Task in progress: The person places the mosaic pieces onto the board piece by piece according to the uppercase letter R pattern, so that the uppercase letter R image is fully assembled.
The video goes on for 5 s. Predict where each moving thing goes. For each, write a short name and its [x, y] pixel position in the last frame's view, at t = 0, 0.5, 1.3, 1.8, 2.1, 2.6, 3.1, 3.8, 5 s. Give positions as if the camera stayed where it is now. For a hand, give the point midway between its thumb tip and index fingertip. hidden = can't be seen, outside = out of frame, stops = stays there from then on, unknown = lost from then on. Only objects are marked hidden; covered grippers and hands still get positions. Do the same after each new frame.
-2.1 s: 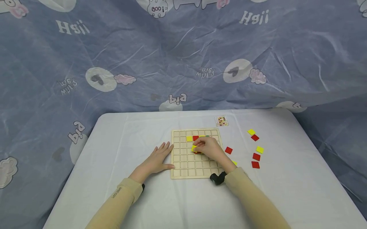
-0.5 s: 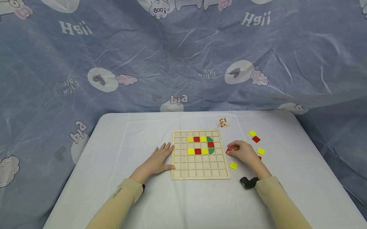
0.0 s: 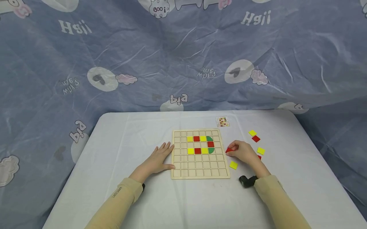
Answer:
red square tile: [229, 150] [219, 140] [195, 142] [191, 144] stops
red square tile: [256, 139] [256, 139] [256, 139] [256, 139] [256, 139] [256, 139] [256, 138] [256, 138] [201, 153]
right hand: [232, 152] [222, 142] [199, 141] [194, 143] [195, 143] [201, 141] [241, 135] [261, 139] [207, 153]

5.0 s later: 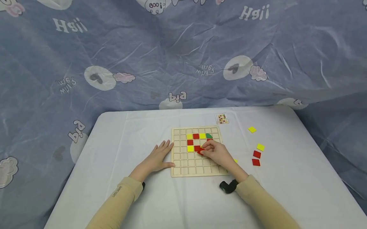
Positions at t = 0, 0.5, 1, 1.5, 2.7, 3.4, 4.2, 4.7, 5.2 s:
red square tile: [201, 151] [189, 155] [189, 159] [190, 158] [190, 154] stops
right hand: [206, 151] [193, 155] [192, 156] [192, 159] [195, 154] [195, 154] [228, 152] [238, 163] [238, 164]

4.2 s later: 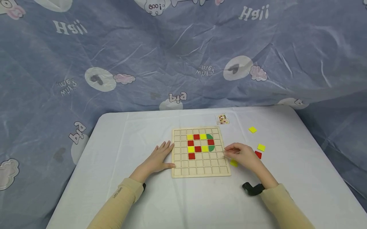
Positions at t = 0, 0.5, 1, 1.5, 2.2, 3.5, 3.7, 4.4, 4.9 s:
yellow square tile: [234, 163] [234, 162] [235, 162] [216, 157] [192, 163] stops
right hand: [229, 152] [238, 163] [238, 164] [221, 159] [196, 163] [250, 147] [259, 151] [261, 156] [256, 154]

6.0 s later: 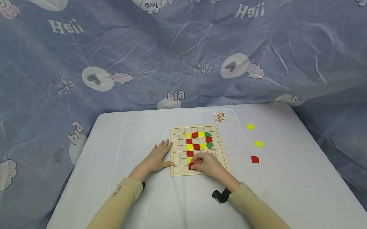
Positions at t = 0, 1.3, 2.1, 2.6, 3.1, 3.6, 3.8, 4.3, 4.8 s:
yellow square tile: [259, 144] hidden [254, 143] [212, 148] [198, 153] stops
right hand: [195, 167] [251, 140] [256, 144] [216, 147] [201, 151] [200, 152] [201, 153] [233, 147] [257, 159]

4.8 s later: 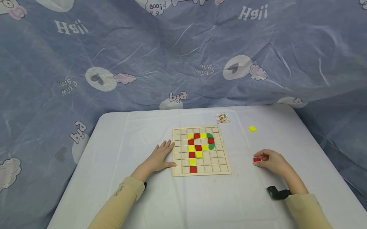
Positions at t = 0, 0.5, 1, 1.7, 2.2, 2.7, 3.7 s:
red square tile: [257, 160] [244, 156] [213, 157] [207, 161] stops
yellow square tile: [252, 128] [252, 128] [252, 128] [252, 128] [252, 128] [253, 128] [222, 155]
right hand: [259, 161] [244, 159] [216, 158] [211, 159] [251, 128] [258, 129] [227, 155]

